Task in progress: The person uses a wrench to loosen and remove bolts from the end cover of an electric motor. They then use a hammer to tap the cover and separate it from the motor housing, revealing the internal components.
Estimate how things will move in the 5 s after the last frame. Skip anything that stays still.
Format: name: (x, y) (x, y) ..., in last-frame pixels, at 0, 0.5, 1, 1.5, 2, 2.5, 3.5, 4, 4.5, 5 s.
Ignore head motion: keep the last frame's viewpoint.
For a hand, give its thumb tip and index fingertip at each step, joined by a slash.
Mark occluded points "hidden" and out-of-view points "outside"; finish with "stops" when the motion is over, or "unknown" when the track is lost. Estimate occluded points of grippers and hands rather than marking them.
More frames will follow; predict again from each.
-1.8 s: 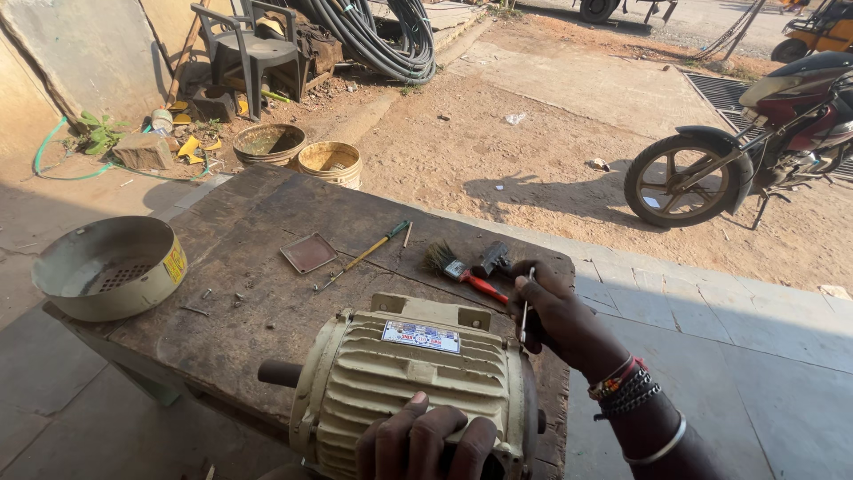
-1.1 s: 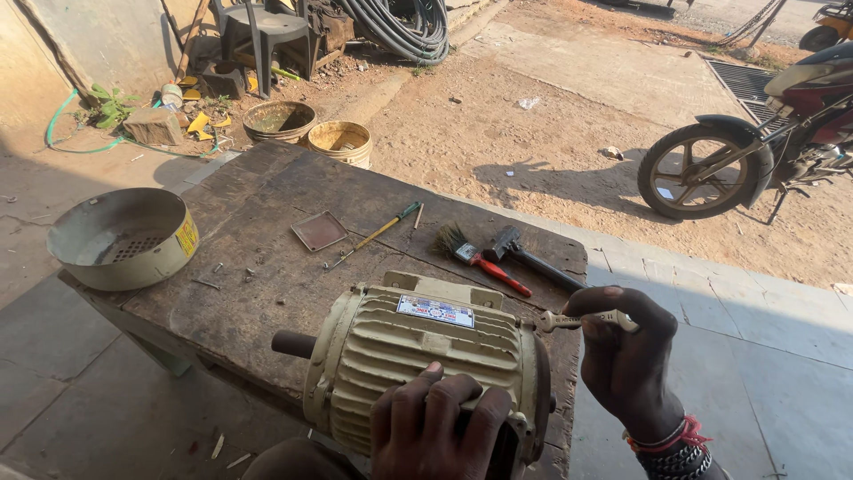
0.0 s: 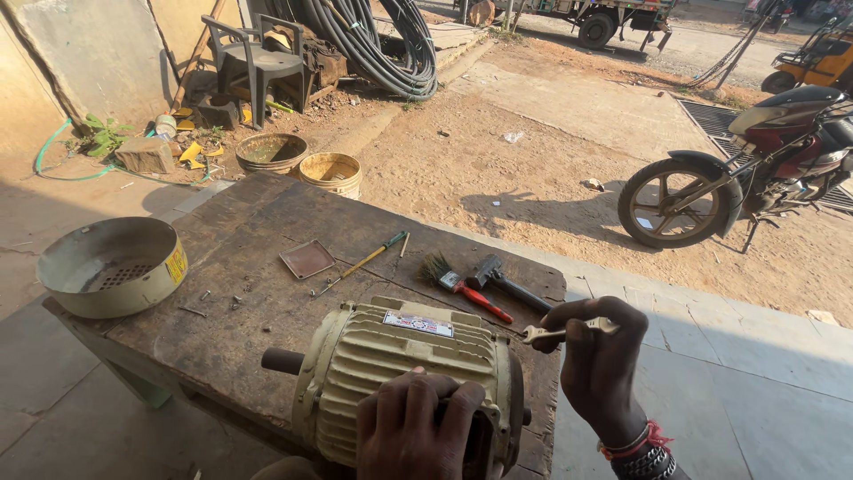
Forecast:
cream finned electric motor: (407, 384) (404, 389) (408, 386) (407, 386) (408, 387) (409, 392) (404, 375) (417, 348) (431, 357) (395, 352)
silver open-ended wrench: (568, 329) (519, 319) (517, 303) (517, 320) (507, 319) (515, 311) hidden hidden hidden hidden
black metal hammer: (510, 287) (510, 287) (510, 287) (510, 287) (510, 287) (510, 287) (520, 307) (525, 301) (614, 406) (564, 402)
left hand: (482, 418)/(468, 381) (494, 431)/(469, 371) (486, 424)/(471, 370) (477, 414)/(466, 370) (473, 423)/(467, 377) (501, 458)/(481, 380) (490, 414)/(469, 319) (484, 351)/(461, 282) (399, 296)/(365, 258) (294, 315)/(304, 300)
right hand: (572, 319)/(591, 303) (514, 312)/(523, 295) (512, 290)/(520, 274) (529, 275)/(533, 291) (512, 242)/(516, 264) (520, 235)/(522, 257) (473, 312)/(479, 306) (509, 319)/(522, 316) (591, 419)/(562, 410) (550, 412)/(523, 412)

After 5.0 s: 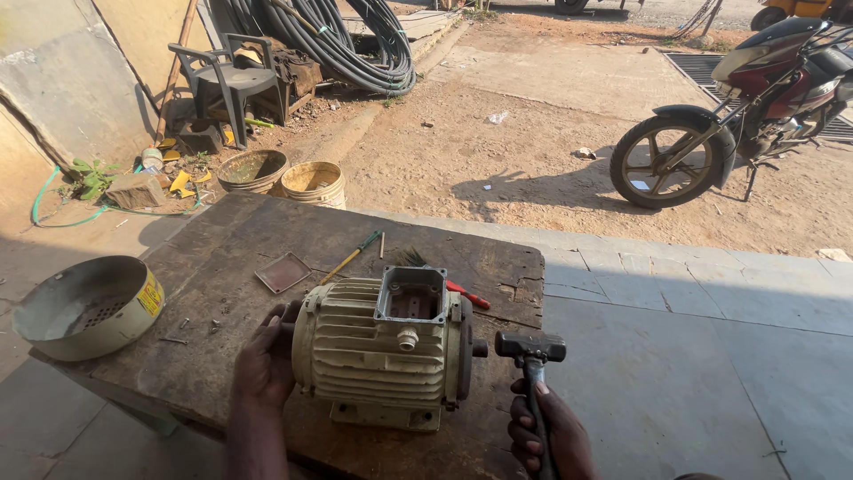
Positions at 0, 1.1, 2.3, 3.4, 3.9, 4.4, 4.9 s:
cream finned electric motor: (382, 347) (378, 345) (385, 347) (439, 351) (401, 342) (390, 365) (373, 369)
black metal hammer: (533, 380) (522, 395) (537, 372) (517, 295) stops
left hand: (276, 324)/(286, 307) (281, 333)/(287, 316) (283, 322)/(290, 320) (309, 293)/(292, 272) (477, 289)/(439, 310) (475, 318)/(436, 297) (462, 334)/(420, 315)
right hand: (537, 388)/(511, 391) (523, 389)/(509, 395) (535, 359)/(514, 364) (453, 325)/(449, 298) (455, 330)/(454, 299) (454, 323)/(451, 291) (444, 328)/(434, 300)

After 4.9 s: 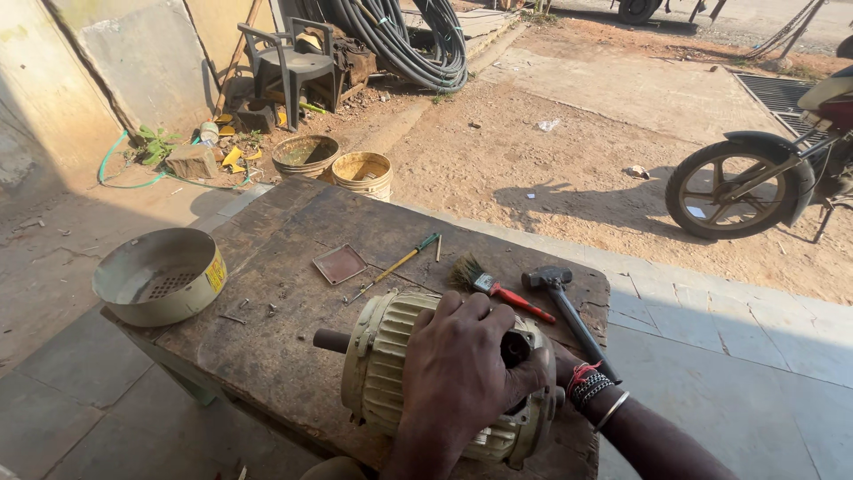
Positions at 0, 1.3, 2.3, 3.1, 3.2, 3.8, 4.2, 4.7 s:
cream finned electric motor: (446, 376) (464, 367) (489, 389) (509, 397) stops
left hand: (557, 356)/(503, 327) (414, 354)/(372, 336) (426, 332)/(436, 305) outside outside outside (354, 336)/(336, 311) (318, 301)/(319, 276)
right hand: (499, 338)/(488, 307) (582, 305)/(554, 281) (501, 473)/(579, 406) outside/(582, 463) outside (661, 443)/(639, 369) (574, 416)/(559, 385) (549, 396)/(545, 372)

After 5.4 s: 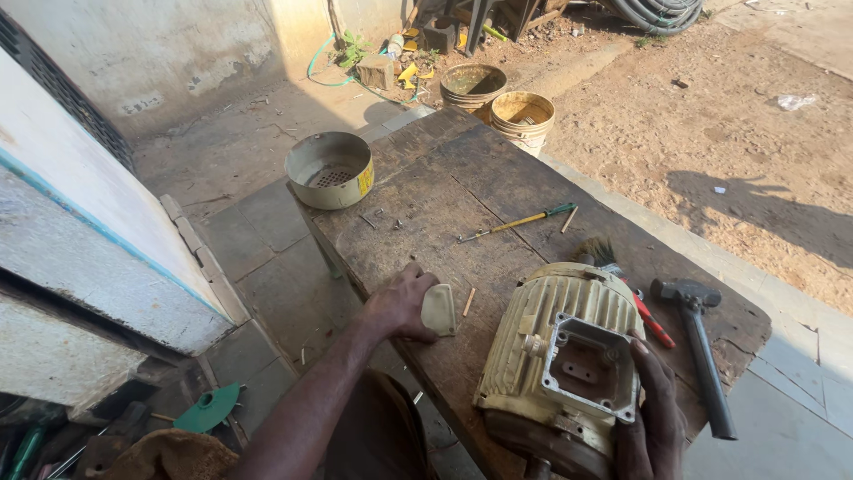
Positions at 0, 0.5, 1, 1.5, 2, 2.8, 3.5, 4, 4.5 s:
square cream terminal box lid: (439, 311) (546, 351) (594, 371) (585, 368) (584, 369) (587, 373) (598, 371) stops
left hand: (430, 341)/(432, 288) (510, 333)/(508, 280) (570, 413)/(554, 309) (559, 415)/(556, 316) (558, 415)/(557, 336) (563, 416)/(550, 314) (423, 300)/(415, 273) (411, 261)/(407, 247) (395, 237)/(390, 225)
right hand: (627, 392)/(638, 345) (639, 437)/(692, 351) (606, 422)/(647, 331) (612, 429)/(646, 340) (660, 449)/(682, 383) (615, 427)/(637, 354) (636, 411)/(654, 344) unknown

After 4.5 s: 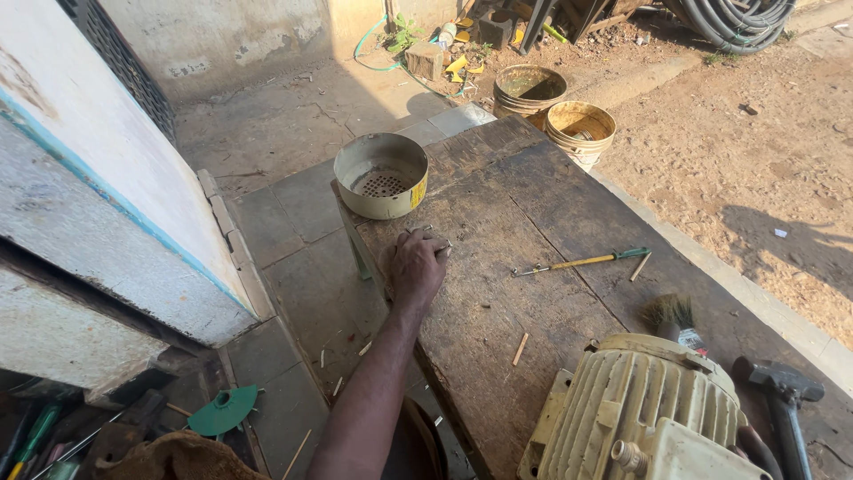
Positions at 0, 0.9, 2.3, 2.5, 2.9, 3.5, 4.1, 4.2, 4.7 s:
left hand: (445, 257)/(441, 242) (534, 256)/(532, 250) outside outside outside outside outside outside outside
right hand: outside/(755, 436) (717, 467)/(732, 432) outside outside outside outside outside/(802, 463) outside/(786, 451) outside/(753, 441)

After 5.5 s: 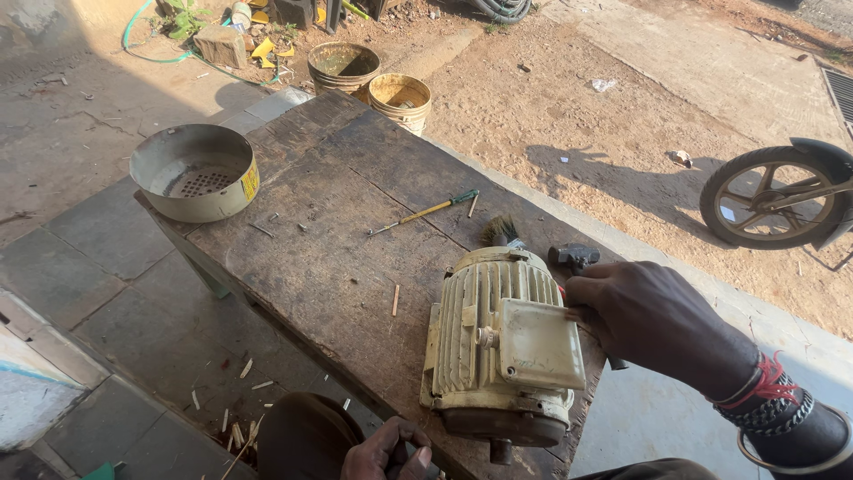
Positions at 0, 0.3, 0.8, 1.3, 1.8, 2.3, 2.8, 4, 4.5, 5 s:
small metal screw: (566, 311) (567, 310) (572, 314) (588, 315) stops
right hand: (568, 319)/(563, 300) (569, 309)/(575, 306) (575, 313)/(599, 309) (587, 446)/(585, 435) (594, 385)/(598, 376) (586, 390)/(590, 383) (586, 391)/(590, 384) (570, 377)/(574, 371) (576, 381)/(581, 374) (574, 383)/(580, 375)

